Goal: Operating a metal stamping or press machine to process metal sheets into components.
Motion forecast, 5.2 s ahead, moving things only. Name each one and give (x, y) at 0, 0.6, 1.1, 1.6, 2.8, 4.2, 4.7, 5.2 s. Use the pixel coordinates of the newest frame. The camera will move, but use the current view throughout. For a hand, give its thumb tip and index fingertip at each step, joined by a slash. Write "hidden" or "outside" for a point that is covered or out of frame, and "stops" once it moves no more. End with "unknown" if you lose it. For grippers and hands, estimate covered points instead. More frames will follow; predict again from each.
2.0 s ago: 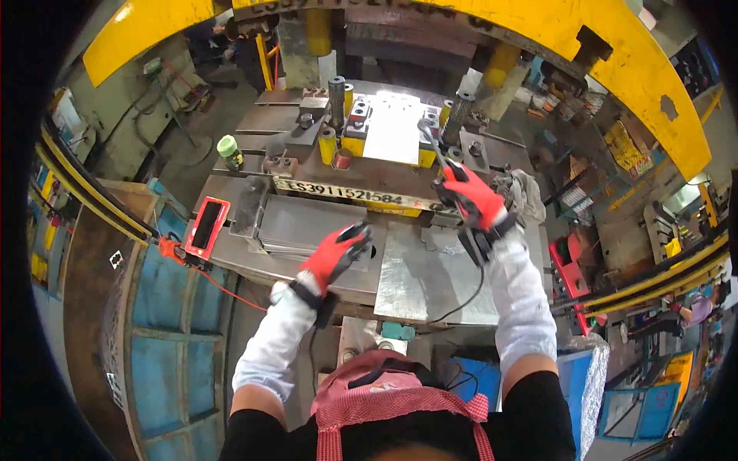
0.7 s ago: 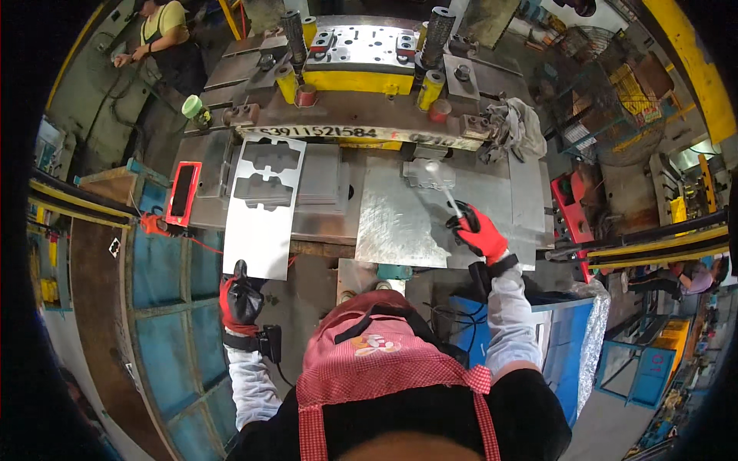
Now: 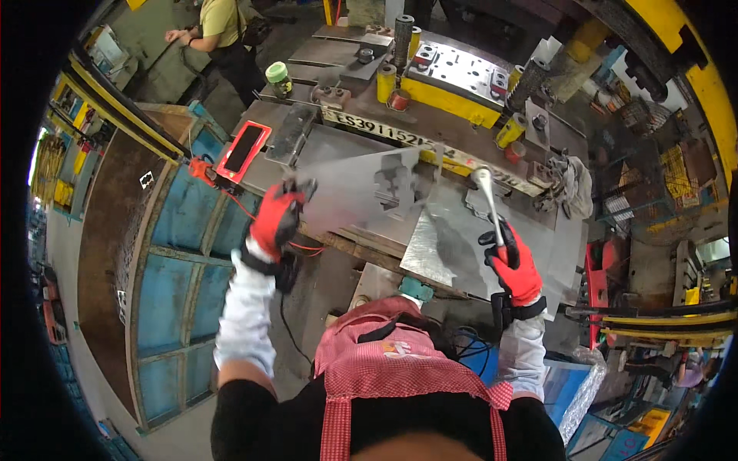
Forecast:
metal pickup wand with red handle: (492, 210) (438, 245) (488, 101) (501, 109) (538, 263) (538, 262) (514, 151) (501, 174)
rectangular metal sheet: (363, 190) (416, 228) (466, 89) (454, 89) (456, 91) (456, 94) (445, 107) (337, 190)
small stamped metal part: hidden hidden hidden hidden hidden hidden (456, 77) (475, 134)
left hand: (302, 200)/(307, 186) (371, 172)/(394, 158) (427, 132)/(448, 133) (428, 123)/(447, 125) (434, 116)/(453, 121) (434, 114)/(450, 120) (411, 151)/(431, 151) (307, 250)/(312, 234)
right hand: (491, 257)/(496, 223) (463, 293)/(463, 241) (493, 134)/(488, 117) (497, 143)/(494, 142) (518, 266)/(516, 266) (518, 265)/(516, 265) (499, 194)/(508, 175) (499, 217)/(497, 202)

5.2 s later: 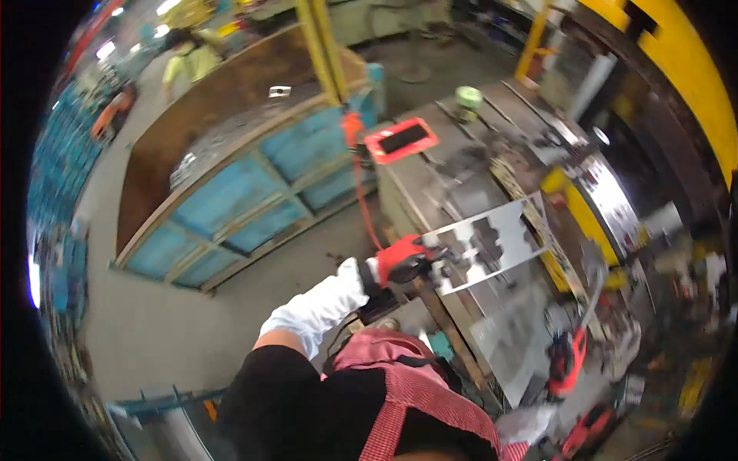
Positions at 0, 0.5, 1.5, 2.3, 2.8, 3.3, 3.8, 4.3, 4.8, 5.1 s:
metal pickup wand with red handle: (590, 305) (570, 347) (537, 259) (559, 328) (591, 287) (583, 342) (564, 373) stops
rectangular metal sheet: (487, 244) (231, 94) hidden hidden hidden hidden hidden hidden hidden hidden
rectangular metal sheet: (484, 204) (484, 204) (484, 204) (574, 248) (603, 222) (595, 218) stops
small stamped metal part: (593, 263) (571, 310) hidden (569, 322) stops
left hand: (419, 268)/(430, 258) (284, 154)/(296, 150) (444, 278)/(454, 272) (543, 249)/(550, 252) (571, 220)/(580, 229) (571, 225)/(576, 236) (573, 228)/(580, 237) (574, 225)/(581, 237) (567, 228)/(574, 234) (564, 237)/(574, 238)
right hand: (568, 337)/(573, 325) (545, 372)/(550, 362) (537, 287)/(538, 282) (539, 371)/(548, 346) (578, 325)/(580, 308) (557, 354)/(568, 350) (540, 372)/(542, 371) (538, 371)/(539, 373) (537, 372)/(539, 371) (537, 367)/(547, 369)

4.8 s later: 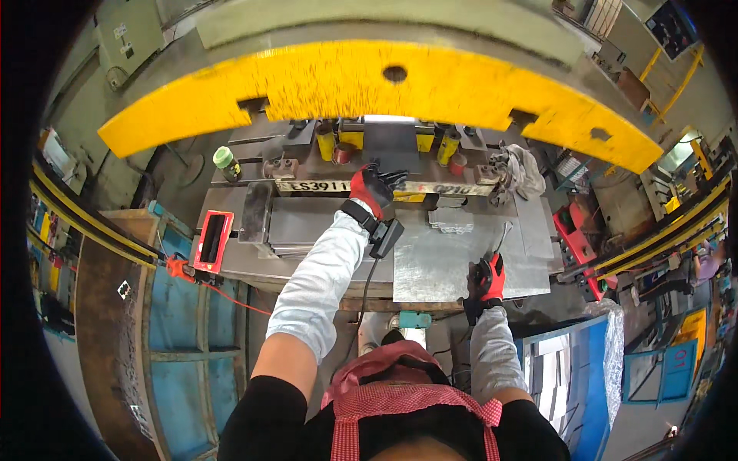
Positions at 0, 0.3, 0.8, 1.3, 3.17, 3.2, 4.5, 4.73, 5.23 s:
metal pickup wand with red handle: (500, 243) (499, 242) (500, 242) (425, 126) (508, 255) (507, 255) (505, 255) (509, 257) (498, 219)
rectangular metal sheet: (390, 141) (390, 138) (392, 132) (388, 132) (389, 121) stops
left hand: (374, 163)/(385, 160) (376, 173)/(384, 165) (375, 155)/(388, 154) (369, 162)/(378, 166) (323, 298)/(320, 271) (322, 298)/(320, 270) (320, 294)/(319, 275) (322, 294)/(318, 273) (325, 292)/(315, 285)
right hand: (482, 263)/(483, 261) (478, 261)/(486, 253) (484, 261)/(491, 253) (432, 158)/(426, 145) (496, 273)/(497, 274) (496, 272)/(497, 274) (495, 272)/(496, 271) (497, 273)/(497, 271) (493, 250)/(491, 237)

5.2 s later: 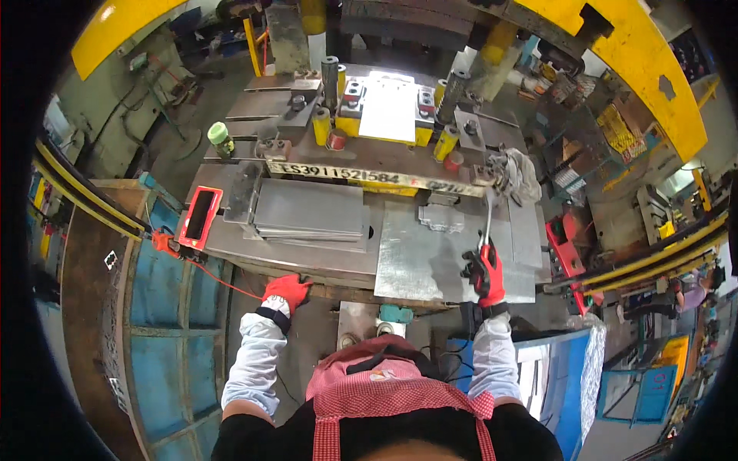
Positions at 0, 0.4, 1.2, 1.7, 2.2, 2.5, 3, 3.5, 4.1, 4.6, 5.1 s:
metal pickup wand with red handle: (488, 222) (408, 108) (466, 224) (413, 203) (404, 115) (438, 139) (499, 255) (498, 254) (498, 255) (495, 253) (468, 207)
rectangular metal sheet: (389, 108) (388, 105) (370, 212) (398, 204) (385, 118) (384, 117) (384, 119) (384, 121) (388, 118) (381, 121) (381, 127)
small stamped metal part: hidden (392, 106) (439, 216) stops
left hand: (306, 280)/(296, 271) (393, 138)/(406, 139) (321, 179)/(329, 173) (331, 155)/(359, 161) (367, 159)/(387, 155) (371, 159)/(390, 155) (374, 154)/(391, 154) (375, 153)/(391, 153) (378, 156)/(392, 154) (389, 169)/(397, 159) (369, 168)/(390, 171)
right hand: (479, 253)/(479, 240) (425, 129)/(416, 123) (468, 266)/(468, 238) (449, 244)/(437, 212) (419, 135)/(413, 132) (437, 174)/(440, 156) (481, 271)/(486, 263) (479, 268)/(482, 264) (479, 269)/(483, 264) (478, 267)/(481, 269) (460, 236)/(466, 220)

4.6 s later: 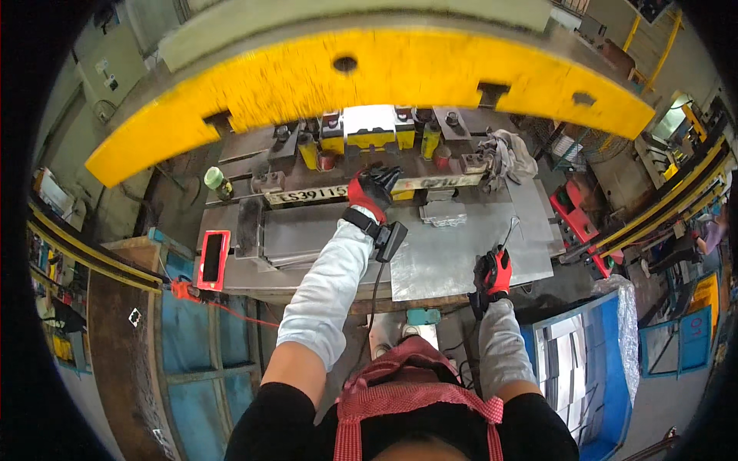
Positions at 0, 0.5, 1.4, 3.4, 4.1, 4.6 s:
metal pickup wand with red handle: (507, 237) (471, 198) (462, 221) (430, 211) (415, 193) (460, 196)
rectangular metal sheet: (370, 133) (371, 139) (127, 382) hidden hidden hidden
rectangular metal sheet: (302, 233) (302, 233) (302, 233) (378, 141) (375, 131) (374, 135)
left hand: (388, 177)/(394, 166) (369, 179)/(389, 178) (158, 422)/(158, 412) (360, 175)/(364, 171) (355, 170)/(366, 165) (355, 165)/(370, 163)
right hand: (494, 255)/(497, 256) (468, 228)/(471, 211) (475, 250)/(468, 235) (449, 251)/(436, 231) (432, 228)/(425, 215) (458, 230)/(454, 228)

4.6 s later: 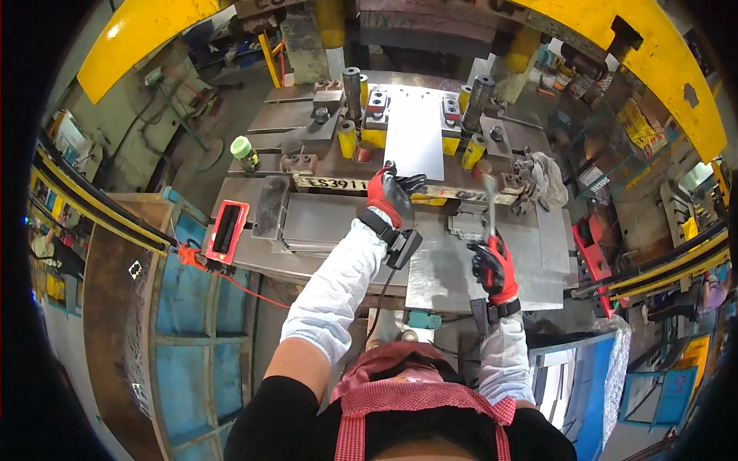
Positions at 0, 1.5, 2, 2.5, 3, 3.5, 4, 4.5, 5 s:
metal pickup wand with red handle: (491, 214) (521, 259) (519, 257) (519, 242) (450, 119) (493, 247) (530, 255) (533, 270) (533, 268)
rectangular metal sheet: (414, 135) (418, 132) (416, 140) (420, 134) (415, 141) (417, 124) (417, 117) stops
small stamped metal part: hidden hidden hidden hidden (419, 94) (468, 226) stops
left hand: (389, 162)/(404, 162) (393, 161)/(405, 161) (393, 160)/(404, 160) (397, 161)/(408, 164) (394, 165)/(399, 168) (394, 145)/(403, 146) (376, 169)/(382, 163) (331, 297)/(329, 269) (328, 290)/(329, 267)
right hand: (483, 248)/(479, 246) (505, 272)/(506, 275) (504, 271)/(505, 273) (508, 261)/(508, 250) (463, 150)/(454, 144) (494, 272)/(492, 273) (517, 277)/(520, 267) (518, 283)/(519, 281) (516, 282)/(517, 279)

